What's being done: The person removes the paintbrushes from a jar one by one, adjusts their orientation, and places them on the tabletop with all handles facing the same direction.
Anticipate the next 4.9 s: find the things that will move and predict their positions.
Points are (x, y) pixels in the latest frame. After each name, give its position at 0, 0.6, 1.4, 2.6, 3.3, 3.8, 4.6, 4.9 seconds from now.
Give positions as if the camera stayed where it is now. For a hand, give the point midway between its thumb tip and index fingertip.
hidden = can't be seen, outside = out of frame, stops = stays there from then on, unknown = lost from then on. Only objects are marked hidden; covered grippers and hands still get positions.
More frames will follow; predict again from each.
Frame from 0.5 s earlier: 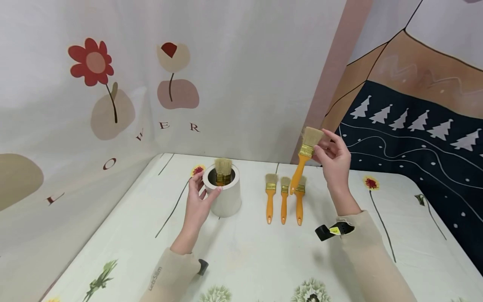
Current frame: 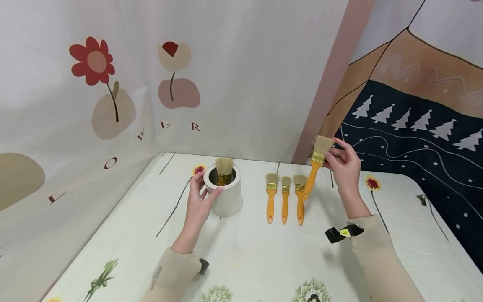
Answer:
wide paintbrush with orange handle: (315, 167) (318, 176) (320, 187) (319, 199) (322, 205) stops
right hand: (325, 145) (326, 155) (324, 167) (319, 180) (322, 178) (319, 177) (310, 175) (305, 175)

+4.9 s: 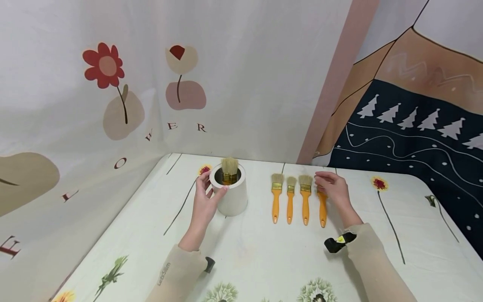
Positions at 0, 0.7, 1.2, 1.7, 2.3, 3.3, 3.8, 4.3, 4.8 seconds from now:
narrow paintbrush with orange handle: hidden hidden hidden hidden (230, 179) (227, 178) (225, 178) (230, 175) (235, 163)
right hand: (310, 175) (293, 172) (276, 170) (253, 167) (231, 163) (222, 167) (222, 168) (228, 161) (237, 145)

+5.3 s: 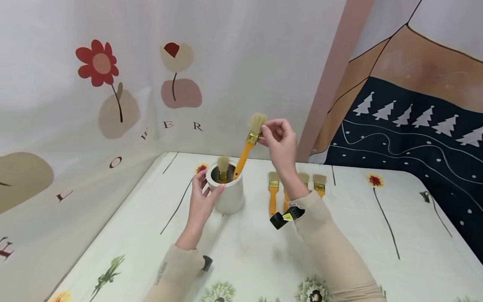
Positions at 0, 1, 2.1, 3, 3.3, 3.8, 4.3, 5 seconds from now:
narrow paintbrush with orange handle: (249, 145) (324, 167) (337, 196) (333, 200) stops
right hand: (257, 126) (332, 147) (336, 178) (332, 178) (318, 169) (279, 162) (240, 159) (216, 157)

